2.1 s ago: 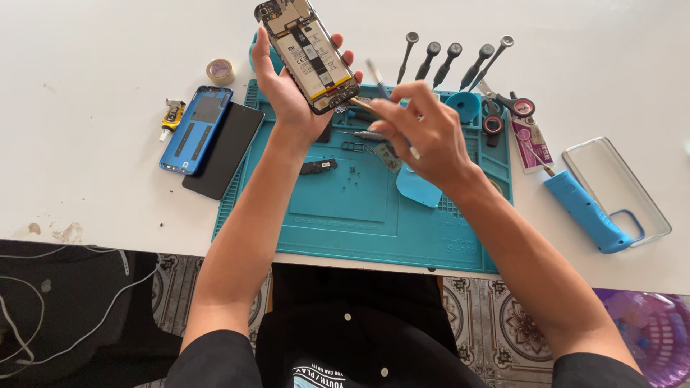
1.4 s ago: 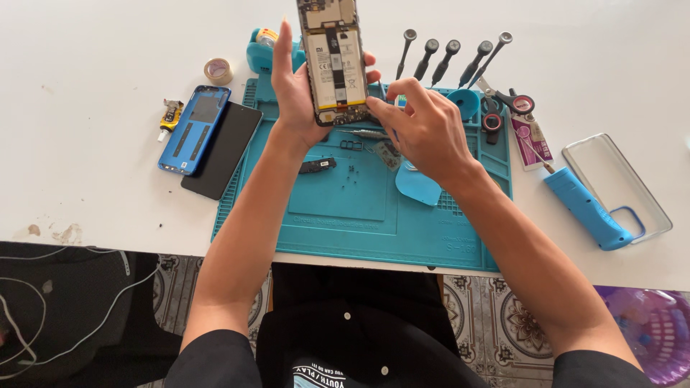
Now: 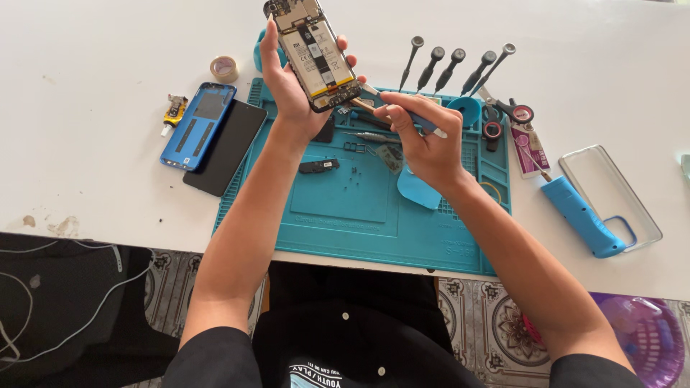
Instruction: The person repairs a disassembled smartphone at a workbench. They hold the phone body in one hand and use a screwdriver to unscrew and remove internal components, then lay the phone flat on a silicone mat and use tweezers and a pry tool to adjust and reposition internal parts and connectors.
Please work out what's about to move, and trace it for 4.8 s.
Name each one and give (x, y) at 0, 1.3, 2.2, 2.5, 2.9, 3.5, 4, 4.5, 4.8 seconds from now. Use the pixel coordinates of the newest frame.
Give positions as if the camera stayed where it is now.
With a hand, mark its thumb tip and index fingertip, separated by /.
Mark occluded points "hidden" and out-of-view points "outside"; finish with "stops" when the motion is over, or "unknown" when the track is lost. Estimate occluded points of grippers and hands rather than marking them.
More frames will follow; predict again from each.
opened smartphone body with exposed battery: (312, 51) (319, 53) (337, 61) (338, 62) (342, 63) (338, 61) (335, 58) stops
thin blue-handled metal pry tool: (406, 111) (437, 97) (394, 132) (394, 131) (393, 134) (395, 134) (397, 143) stops
left hand: (265, 33)/(325, 30) (269, 36)/(331, 32) (296, 40)/(356, 42) (297, 41)/(357, 42) (300, 42)/(361, 42) (293, 39)/(358, 38) (288, 38)/(355, 36) stops
right hand: (388, 107)/(383, 93) (427, 86)/(415, 92) (375, 123)/(370, 110) (377, 120)/(376, 113) (391, 123)/(377, 116) (386, 123)/(370, 113) (372, 128)/(363, 114) (378, 130)/(364, 110) (384, 128)/(360, 107)

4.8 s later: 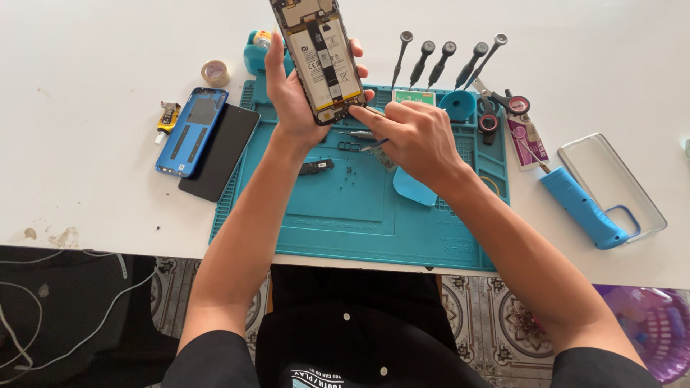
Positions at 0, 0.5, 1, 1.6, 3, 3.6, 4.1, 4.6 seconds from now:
left hand: (269, 44)/(344, 32) (267, 43)/(341, 33) (263, 42)/(335, 30) (269, 42)/(341, 33) (284, 46)/(345, 42) (299, 45)/(350, 40) (297, 41)/(342, 47) (300, 43)/(347, 46)
right hand: (376, 127)/(351, 107) (365, 128)/(352, 108) (362, 126)/(350, 103) (362, 126)/(351, 102) (369, 118)/(364, 102) stops

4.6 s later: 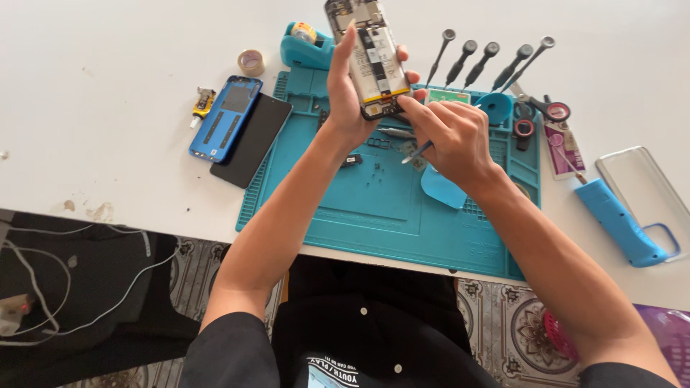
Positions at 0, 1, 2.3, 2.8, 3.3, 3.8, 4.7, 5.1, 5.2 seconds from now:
opened smartphone body with exposed battery: (370, 54) (369, 54) (391, 30) (334, 27) (338, 35) (338, 31) (340, 34) (339, 31) (349, 30)
thin blue-handled metal pry tool: (424, 148) (428, 141) (444, 123) (422, 140) (415, 137) (396, 148) (407, 164) (421, 137) (449, 109)
dark gray precision screwdriver: (400, 134) (400, 134) (400, 134) (400, 134) (399, 122) (387, 134) (392, 151) (409, 127) (442, 101)
left hand: (346, 35)/(391, 41) (341, 35)/(387, 36) (419, 75)/(416, 36) (370, 51)/(353, 23) (369, 57)/(365, 31) (366, 61)/(361, 31) (367, 61)/(360, 30) (368, 60)/(365, 29) (375, 67)/(373, 29)
right hand: (410, 114)/(402, 97) (406, 110)/(409, 94) (436, 85)/(437, 65) (422, 145)/(422, 131) (409, 128)/(405, 119) (383, 144)/(387, 125) (389, 161)/(388, 149) (401, 130)/(400, 122) (424, 93)/(424, 89)

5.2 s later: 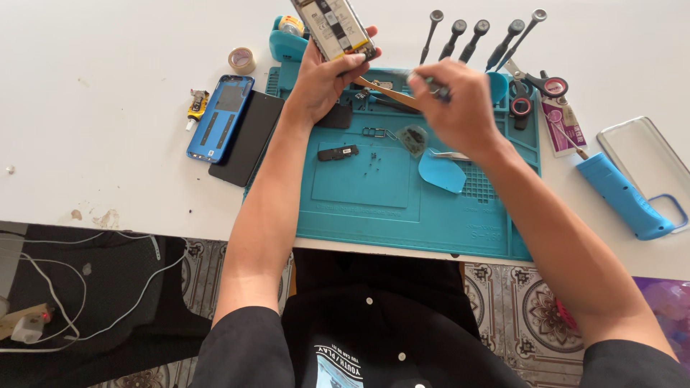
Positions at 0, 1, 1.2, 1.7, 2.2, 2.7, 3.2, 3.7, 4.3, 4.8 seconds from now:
opened smartphone body with exposed battery: (333, 19) (348, 24) (347, 25) (351, 30) (353, 34) (357, 45) stops
thin blue-handled metal pry tool: (439, 93) (445, 83) (444, 84) (445, 84) (442, 87) (441, 89) (444, 87) (444, 89) (448, 87) (451, 86)
dark gray precision screwdriver: (431, 85) (423, 75) (420, 76) (422, 75) (418, 82) (417, 79) (417, 79) (417, 82) (422, 79) (423, 78)
left hand: (362, 55)/(357, 17) (374, 63)/(367, 28) (372, 62)/(363, 30) (374, 60)/(358, 25) (377, 61)/(360, 18) (384, 76)/(366, 33) (377, 70)/(366, 39) stops
right hand: (412, 78)/(412, 74) (421, 74)/(421, 70) (420, 75)/(420, 72) (422, 73)/(421, 72) (418, 80)/(419, 78) (416, 77)/(417, 76) (419, 74)/(419, 77) (419, 78)/(419, 80) (423, 73)/(424, 77) (424, 71)/(423, 77)

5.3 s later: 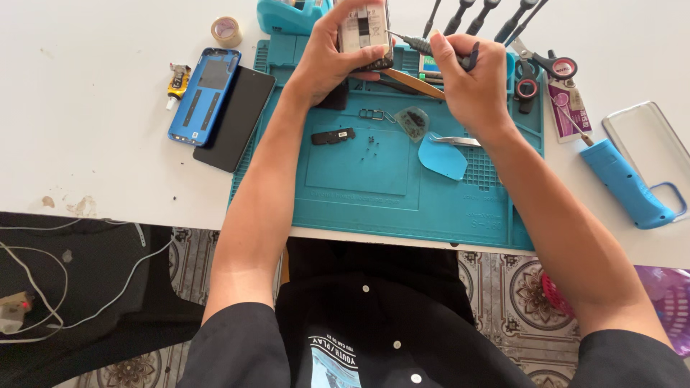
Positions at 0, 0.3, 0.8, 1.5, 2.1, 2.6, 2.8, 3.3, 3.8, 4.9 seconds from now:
opened smartphone body with exposed battery: (363, 24) (361, 16) (360, 14) (366, 14) (365, 13) (366, 13) (365, 12) (345, 2) stops
thin blue-handled metal pry tool: (474, 54) (472, 57) (467, 59) (455, 69) (456, 68) (457, 68) (458, 67) (449, 78) (444, 80) (439, 81)
left hand: (384, 52)/(379, 2) (377, 36)/(388, 33) (377, 35)/(380, 37) (382, 36)/(384, 35) (383, 36)/(385, 33) (385, 36)/(386, 35) (387, 35)/(387, 27) (369, 25)/outside (371, 31)/outside (373, 35)/outside
right hand: (436, 37)/(433, 63) (432, 39)/(428, 57) (432, 41)/(430, 50) (424, 54)/(427, 55) (425, 50)/(427, 52) (425, 49)/(427, 52) (428, 48)/(428, 50) (423, 52)/(428, 36) (420, 53)/(421, 36) (418, 58)/(413, 43)

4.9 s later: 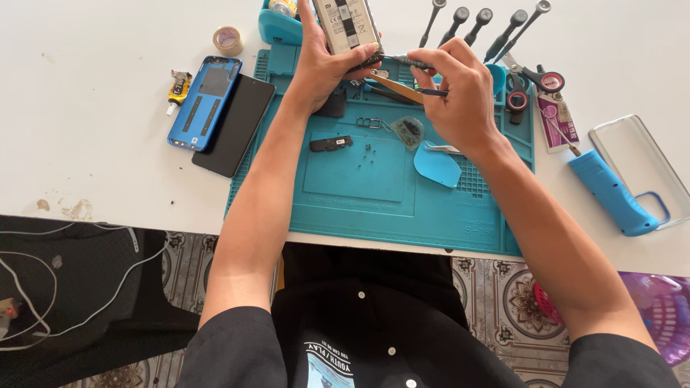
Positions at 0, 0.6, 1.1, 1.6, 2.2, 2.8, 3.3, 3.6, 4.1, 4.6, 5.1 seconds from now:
opened smartphone body with exposed battery: (346, 18) (348, 21) (359, 24) (356, 23) (360, 28) (363, 25) (369, 27) (372, 28) (371, 30) (350, 15) (354, 20)
thin blue-handled metal pry tool: (434, 92) (434, 92) (424, 92) (429, 91) (444, 80) (444, 79) (446, 87) (443, 89) (444, 88) (443, 87) (436, 92)
dark gray precision screwdriver: (416, 64) (417, 65) (416, 78) (420, 73) (427, 63) (427, 63) (432, 63) (430, 63) (431, 64) (433, 59) (426, 69)
left hand: (372, 47)/outside (374, 49)/outside (384, 57)/outside (383, 56)/outside (385, 57)/(387, 45) (382, 47)/(381, 46) (383, 43)/(389, 50) (386, 46)/(390, 53) (390, 46)/(396, 46) (379, 48)/outside (380, 49)/outside
right hand: (414, 69)/(409, 55) (414, 70)/(409, 56) (403, 91)/(417, 74) (413, 79)/(420, 70) (418, 64)/(422, 59) (418, 65)/(423, 58) (421, 66)/(426, 52) (418, 69)/(425, 53) (417, 68)/(425, 54) (422, 66)/(434, 52) (417, 74)/(421, 63)

